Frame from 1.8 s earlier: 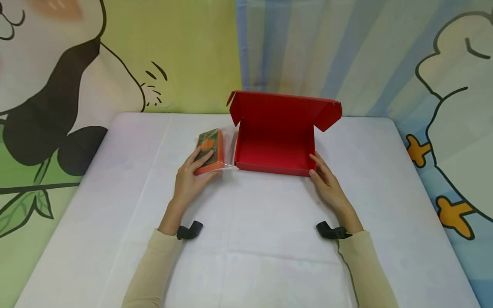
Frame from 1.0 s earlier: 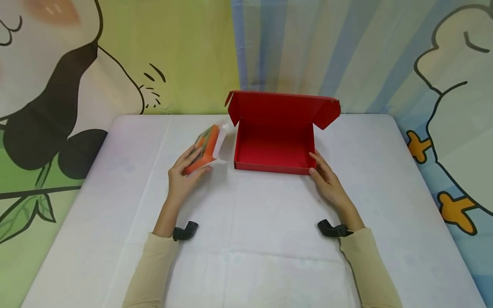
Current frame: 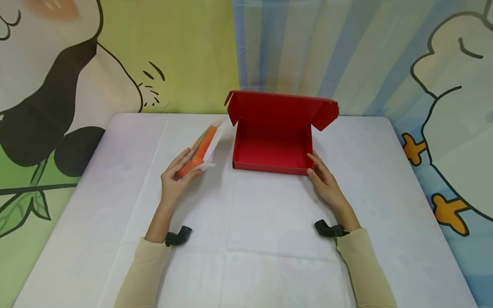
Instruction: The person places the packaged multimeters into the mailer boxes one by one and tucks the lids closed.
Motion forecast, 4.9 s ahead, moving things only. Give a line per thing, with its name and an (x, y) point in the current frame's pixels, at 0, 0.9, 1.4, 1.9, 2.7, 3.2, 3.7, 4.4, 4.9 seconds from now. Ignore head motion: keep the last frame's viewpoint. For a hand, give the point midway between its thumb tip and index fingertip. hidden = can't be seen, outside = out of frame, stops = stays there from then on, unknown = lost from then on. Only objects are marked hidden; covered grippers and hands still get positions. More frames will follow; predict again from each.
orange multimeter in plastic bag: (201, 150) (203, 158) (208, 161) (212, 162) (222, 161) (228, 161) (234, 159) (239, 155) (248, 153)
left hand: (193, 163) (192, 175) (195, 177) (199, 179) (205, 179) (212, 178) (217, 177) (222, 172) (228, 170)

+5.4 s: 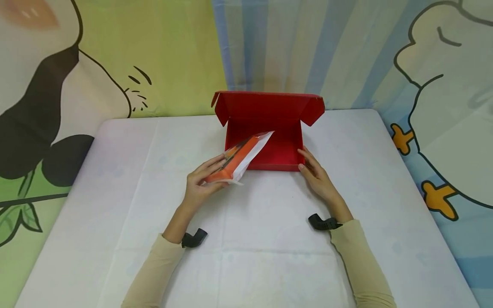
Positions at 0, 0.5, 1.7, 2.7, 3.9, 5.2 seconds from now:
orange multimeter in plastic bag: (239, 158) (240, 161) (247, 160) (253, 158) stops
left hand: (223, 174) (227, 176) (237, 174) (246, 170) (251, 152) (251, 146)

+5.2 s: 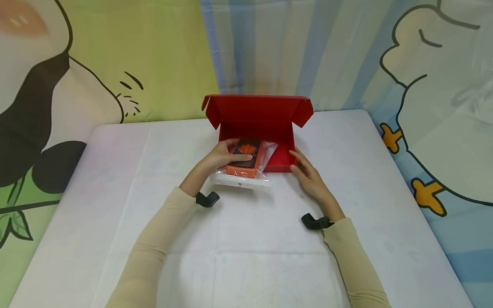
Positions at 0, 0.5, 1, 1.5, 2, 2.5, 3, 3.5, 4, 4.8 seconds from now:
orange multimeter in plastic bag: (245, 159) (247, 158) (249, 155) (251, 155) (255, 155) (255, 156) (254, 154) (255, 152) (256, 149) (259, 145)
left hand: (243, 148) (246, 147) (251, 146) (256, 144) (259, 147) (258, 148) (259, 148) (260, 148) (258, 146) (259, 143)

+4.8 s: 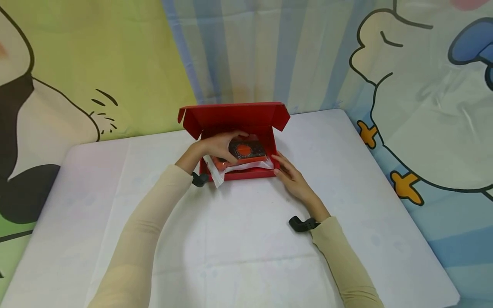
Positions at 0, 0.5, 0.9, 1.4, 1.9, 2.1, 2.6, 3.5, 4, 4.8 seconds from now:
orange multimeter in plastic bag: (240, 151) (240, 150) (241, 149) (240, 150) (240, 151) (240, 152) (239, 150) (227, 154) stops
red cardboard mailer box: (238, 128) (238, 128) (238, 128) (238, 128) (238, 128) (238, 128) (238, 128) (238, 128) (238, 128) (228, 140)
left hand: (240, 150) (240, 148) (240, 146) (238, 148) (238, 152) (240, 153) (242, 154) (234, 159) (203, 149) (175, 113)

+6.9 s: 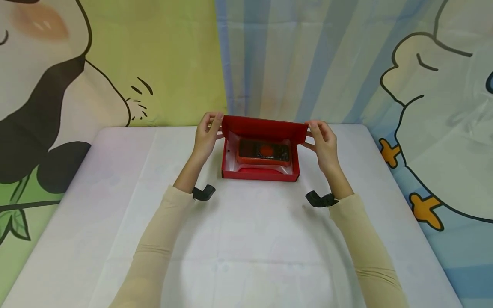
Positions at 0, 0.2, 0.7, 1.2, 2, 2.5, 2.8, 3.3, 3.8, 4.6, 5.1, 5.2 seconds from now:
red cardboard mailer box: (262, 145) (262, 146) (261, 149) (261, 150) (261, 152) (260, 154) (261, 155) stops
left hand: (220, 115) (220, 119) (220, 131) (220, 141) (220, 151) (220, 163) (220, 169) (222, 174) stops
right hand: (307, 123) (306, 127) (305, 140) (304, 150) (302, 160) (299, 169) (298, 176) (298, 177) (297, 178) (297, 181) stops

